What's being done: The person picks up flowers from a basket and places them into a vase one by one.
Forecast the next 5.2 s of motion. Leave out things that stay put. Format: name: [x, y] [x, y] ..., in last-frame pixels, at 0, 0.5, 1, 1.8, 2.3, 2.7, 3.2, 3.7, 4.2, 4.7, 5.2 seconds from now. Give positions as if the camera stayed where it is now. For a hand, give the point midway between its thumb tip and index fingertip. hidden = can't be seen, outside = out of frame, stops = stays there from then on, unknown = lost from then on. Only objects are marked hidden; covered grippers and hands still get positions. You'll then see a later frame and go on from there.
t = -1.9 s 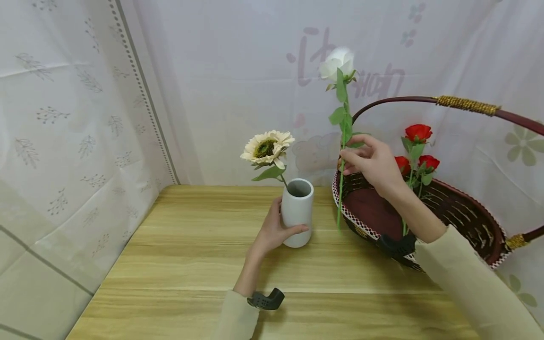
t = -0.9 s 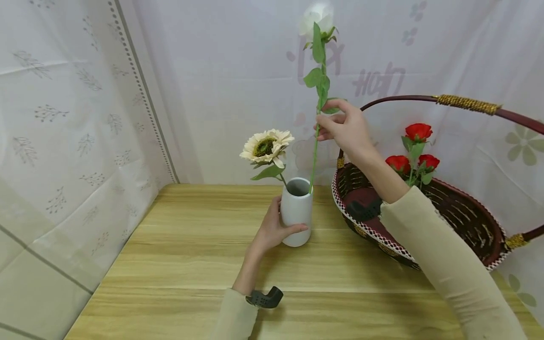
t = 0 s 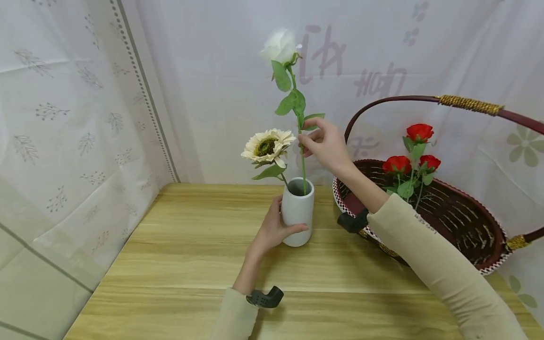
white rose: [281, 50] [271, 65] [272, 71] [270, 81] [260, 94] [256, 96] [257, 106] [257, 116] [258, 118] [259, 124] [258, 131]
right hand: [293, 131] [289, 140] [290, 144] [289, 150] [284, 160] [282, 162] [284, 171] [285, 176] [286, 178] [287, 183] [291, 188]

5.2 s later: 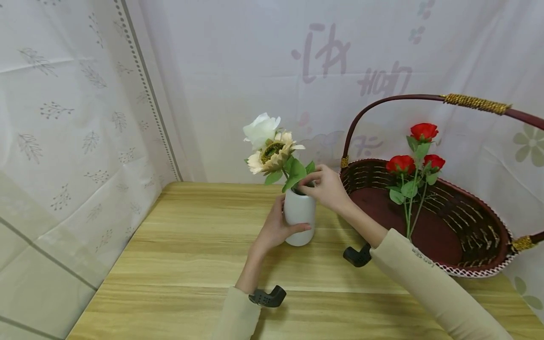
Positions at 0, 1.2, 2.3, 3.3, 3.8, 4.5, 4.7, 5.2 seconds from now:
white rose: [261, 130] [259, 142] stops
right hand: [294, 187] [297, 191] [308, 187] [325, 193] [340, 190] [369, 177] [379, 172] [399, 168]

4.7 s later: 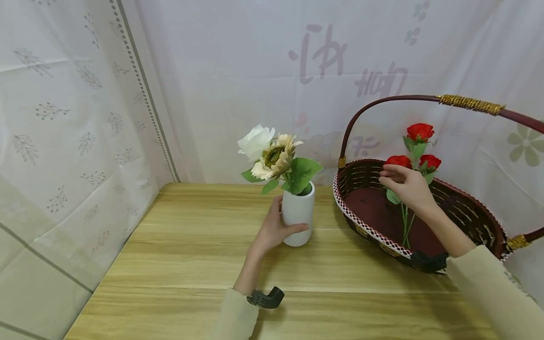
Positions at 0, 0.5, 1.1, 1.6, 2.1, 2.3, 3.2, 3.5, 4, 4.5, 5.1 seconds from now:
long-stemmed red rose: [420, 133] [420, 133] [420, 133] [420, 133] [420, 133] [420, 133] [420, 133] [421, 131] [425, 126] [425, 114] [440, 104]
right hand: [376, 172] [396, 168] [412, 168] [421, 173] [413, 180] [411, 183] [406, 188] [407, 188] [410, 184] [408, 176] unknown

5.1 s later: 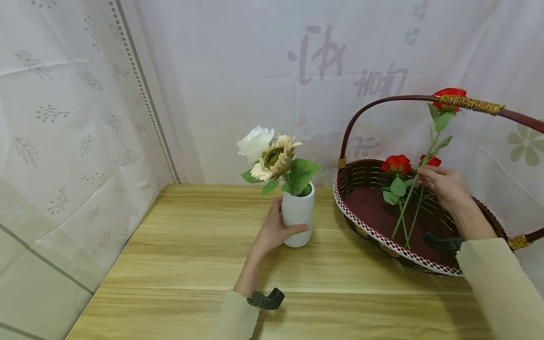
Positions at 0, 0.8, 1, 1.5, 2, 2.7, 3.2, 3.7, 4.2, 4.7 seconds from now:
long-stemmed red rose: [439, 104] [465, 85] [450, 90] [434, 104] [427, 112] [405, 115] [379, 104] [357, 83] [377, 46] [406, 11]

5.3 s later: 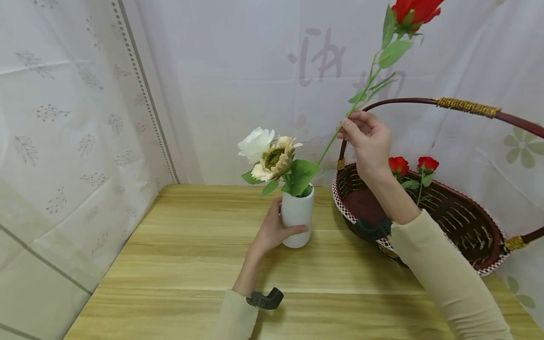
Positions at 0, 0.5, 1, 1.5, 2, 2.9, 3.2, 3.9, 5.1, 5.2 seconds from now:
long-stemmed red rose: [414, 12] [383, 20] [340, 45] [331, 51] [321, 57] [299, 78] [298, 78] [273, 88] [278, 96] [278, 96]
right hand: [339, 118] [326, 132] [311, 147] [307, 150] [302, 153] [297, 165] [296, 164] [290, 168] [295, 169] [296, 169]

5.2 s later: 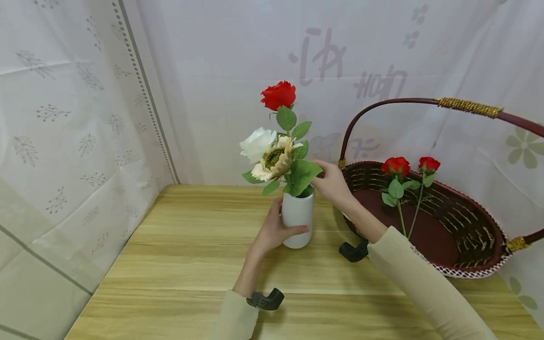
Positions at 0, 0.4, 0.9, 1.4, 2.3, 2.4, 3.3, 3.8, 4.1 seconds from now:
right hand: [296, 170] [302, 172] [314, 174] [325, 180] [358, 177] [361, 176] [406, 164] [417, 164] [422, 168]

